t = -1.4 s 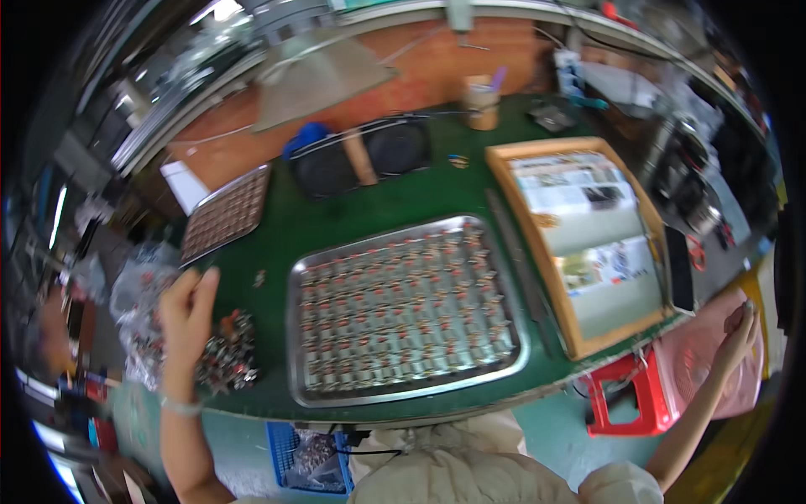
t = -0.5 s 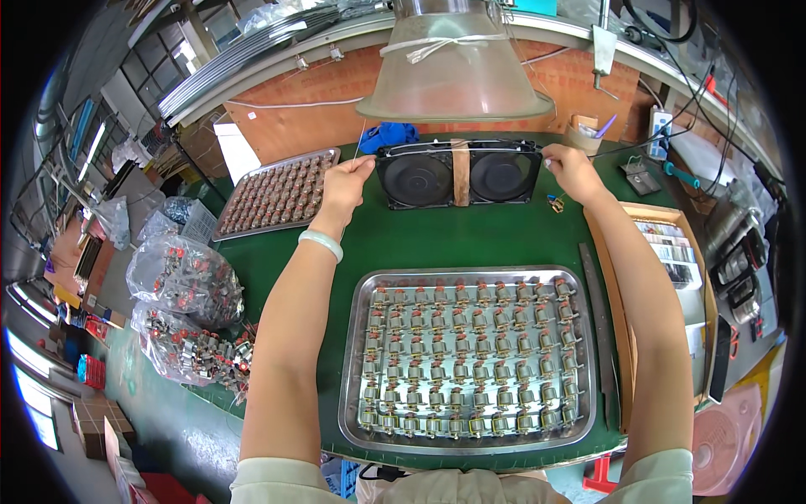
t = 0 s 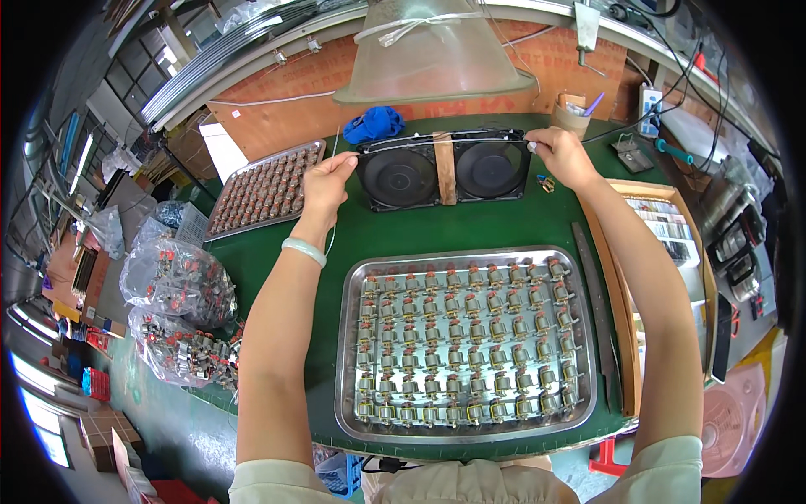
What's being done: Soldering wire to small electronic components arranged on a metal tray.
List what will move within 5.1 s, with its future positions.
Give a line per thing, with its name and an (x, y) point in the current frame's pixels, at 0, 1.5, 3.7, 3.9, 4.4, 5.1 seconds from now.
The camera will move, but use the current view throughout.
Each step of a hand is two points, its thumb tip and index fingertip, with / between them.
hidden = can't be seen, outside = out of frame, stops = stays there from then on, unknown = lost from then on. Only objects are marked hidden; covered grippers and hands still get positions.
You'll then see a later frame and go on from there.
black twin-fan fume extractor: (445, 169) (448, 195) (445, 202) stops
teal-handled soldering iron: (662, 146) (662, 146) (662, 146) (662, 146) (659, 145) (719, 174)
thin silver solder wire: (332, 234) hidden hidden hidden hidden (312, 424)
left hand: (355, 160)/(358, 157) (341, 196)/(343, 192) (251, 422)/(251, 420) (242, 427)/(240, 417) (255, 430)/(262, 426) (283, 431)/(281, 433)
right hand: (538, 144)/(531, 136) (570, 200)/(567, 186) unknown

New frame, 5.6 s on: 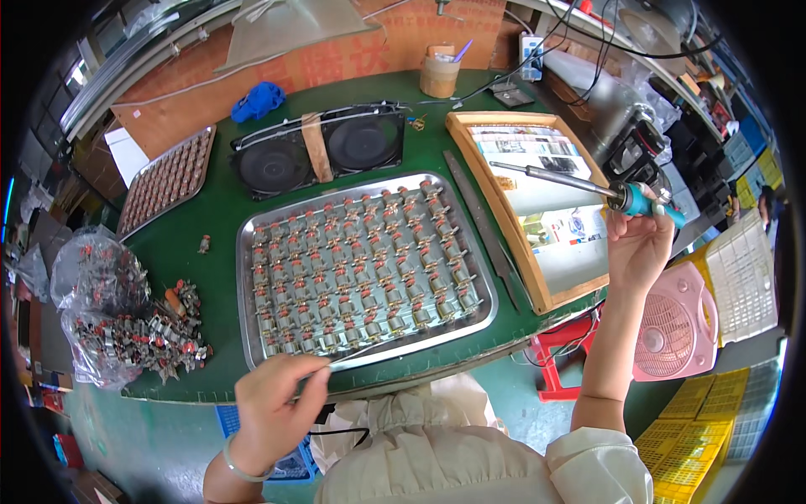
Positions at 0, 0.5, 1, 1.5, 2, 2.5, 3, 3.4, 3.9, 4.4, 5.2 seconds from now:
teal-handled soldering iron: (611, 194) (554, 194) (525, 206) (532, 225) (540, 258) (532, 260) (527, 262) (524, 261) (525, 262) stops
thin silver solder wire: (335, 362) (390, 376) (392, 361) (400, 350) (422, 319) (430, 315) (435, 315) stops
left hand: (324, 374)/(320, 368) (375, 390)/(379, 380) (380, 376)/(383, 362) (389, 364)/(389, 349) (403, 335)/(408, 316) (413, 331)/(418, 317) (419, 329)/(422, 316) stops
right hand: (661, 207)/(640, 185) (619, 208)/(609, 185) (599, 187)/(593, 177) (614, 218)/(603, 201) (616, 257)/(609, 247) (608, 259)/(601, 248) (608, 257)/(596, 244) (604, 257)/(595, 244) (604, 258)/(597, 245) (607, 261)/(601, 251) (607, 260)/(601, 251)

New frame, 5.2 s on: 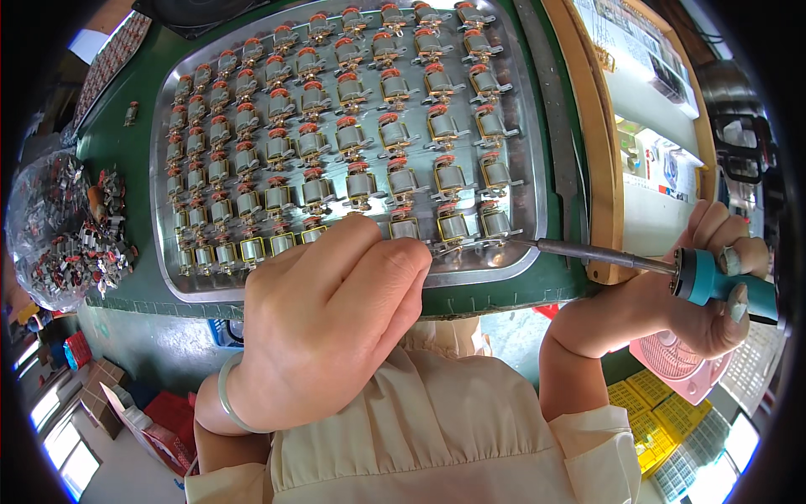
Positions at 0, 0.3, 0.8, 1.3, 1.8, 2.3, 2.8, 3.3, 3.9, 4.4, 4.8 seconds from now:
teal-handled soldering iron: (665, 267) (671, 269) (651, 279) (645, 268) (654, 275) (621, 278) (608, 276) (604, 276) (582, 290) (567, 277) (563, 277)
thin silver solder wire: (436, 255) (415, 254) (375, 263) (387, 261) (330, 275) (318, 277) (325, 272) (331, 275) (281, 283) (285, 277) (287, 280)
left hand: (389, 275)/(407, 260) (376, 270)/(385, 256) (341, 276)/(345, 264) (346, 276)/(356, 263) (304, 287)/(304, 277) (294, 288)/(292, 279) (293, 287)/(295, 276) (300, 290)/(303, 280) (261, 292)/(254, 284) (264, 290)/(260, 281) (265, 293)/(261, 285)
right hand: (729, 299)/(723, 269) (737, 305)/(731, 275) (726, 326)/(725, 278) (722, 310)/(719, 261) (736, 320)/(730, 275) (717, 330)/(708, 273) (706, 327)/(701, 273) (705, 333)/(702, 271) (687, 360)/(684, 292) (676, 337)/(668, 271) (675, 338)/(665, 273)

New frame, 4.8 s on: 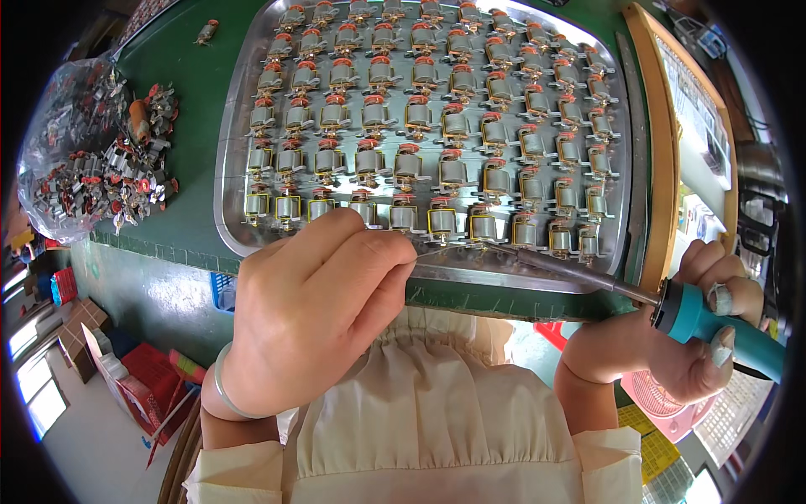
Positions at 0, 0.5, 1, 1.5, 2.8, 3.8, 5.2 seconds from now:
teal-handled soldering iron: (651, 299) (666, 297) (656, 317) (635, 293) (648, 301) (612, 295) (560, 278)
thin silver solder wire: (421, 256) (374, 263) (326, 271) (347, 247) (325, 239) (294, 244) (282, 248)
left hand: (380, 265)/(393, 255) (346, 277)/(337, 266) (306, 282)/(302, 270) (314, 262)/(315, 251) (295, 257)/(294, 243) (272, 259)/(271, 248) (262, 261)/(258, 251)
right hand: (717, 347)/(713, 306) (731, 352)/(730, 307) (720, 381)/(722, 332) (714, 350)/(711, 301) (720, 364)/(722, 312) (708, 370)/(704, 304) (674, 354)/(674, 280)

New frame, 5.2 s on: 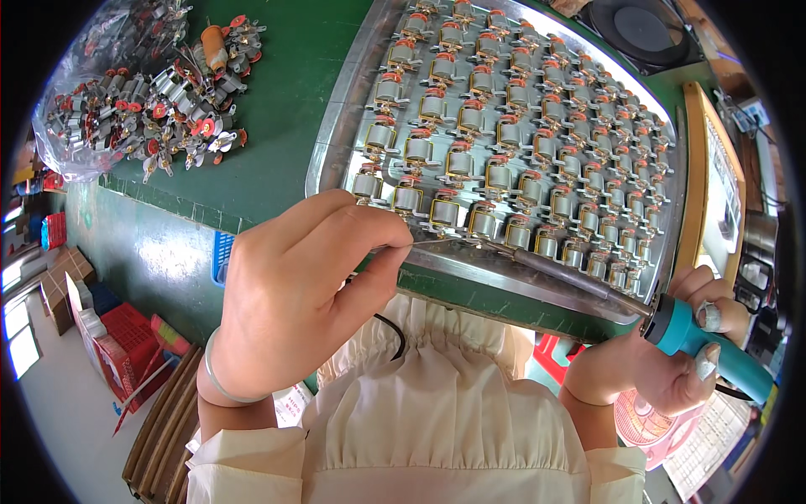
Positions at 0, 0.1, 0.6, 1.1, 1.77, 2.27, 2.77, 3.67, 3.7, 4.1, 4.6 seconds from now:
teal-handled soldering iron: (642, 310) (645, 312) (628, 303) (626, 301) (628, 310) (596, 289) (597, 289) (571, 275) (569, 274) stops
thin silver solder wire: (417, 242) (404, 240) (370, 229) (370, 231) (335, 223) (327, 222) (332, 224) (290, 211) stops
left hand: (382, 251)/(390, 241) (370, 249)/(378, 236) (335, 243)/(343, 226) (339, 243)/(345, 230) (306, 240)/(309, 227) (299, 238)/(299, 227) (305, 238)/(308, 226) (265, 229)/(263, 216) (267, 228)/(264, 213) (269, 227)/(268, 211) (266, 231)/(262, 218)
right hand: (710, 364)/(709, 320) (711, 368)/(711, 324) (703, 367)/(702, 312) (699, 360)/(698, 309) (704, 378)/(704, 320) (682, 360)/(684, 294) (678, 354)/(677, 296) (668, 349)/(664, 284) (668, 348)/(664, 283) (664, 327)/(663, 267) (662, 335)/(657, 271)

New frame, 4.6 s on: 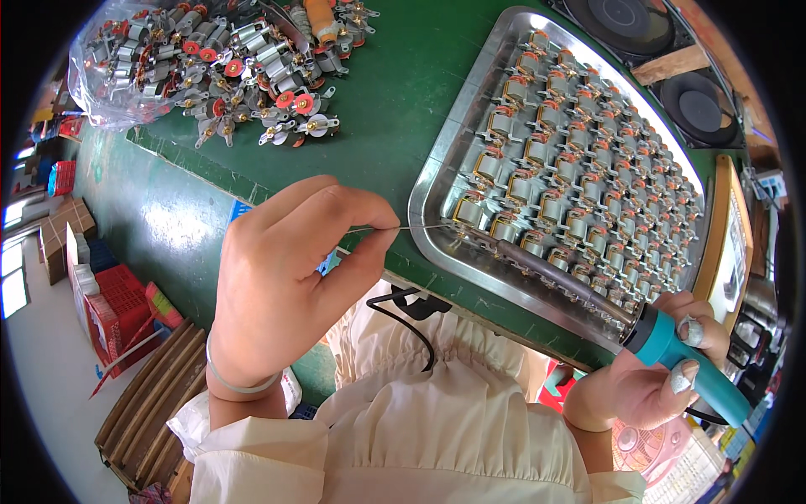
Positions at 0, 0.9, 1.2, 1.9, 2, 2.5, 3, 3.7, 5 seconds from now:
teal-handled soldering iron: (627, 320) (711, 348) (718, 364) (702, 378) (701, 377) (701, 376) (701, 375) (698, 376) (695, 367)
thin silver solder wire: (403, 228) (573, 294) (677, 302) (680, 278) (679, 278) (675, 283) (676, 284) (660, 273) (647, 263)
left hand: (365, 238)/(371, 225) (548, 290)/(572, 275) (673, 305)/(668, 291) (675, 271)/(679, 268) (674, 272)/(678, 269) (670, 276)/(674, 270) (670, 282)/(673, 276) (656, 268)/(658, 263) (643, 258)/(643, 250)
right hand: (689, 377)/(690, 331) (726, 413)/(736, 384) (727, 414)/(735, 389) (724, 403)/(725, 389) (724, 401)/(724, 390) (724, 400)/(724, 386) (724, 399)/(724, 385) (720, 407)/(723, 388) (717, 403)/(722, 381)

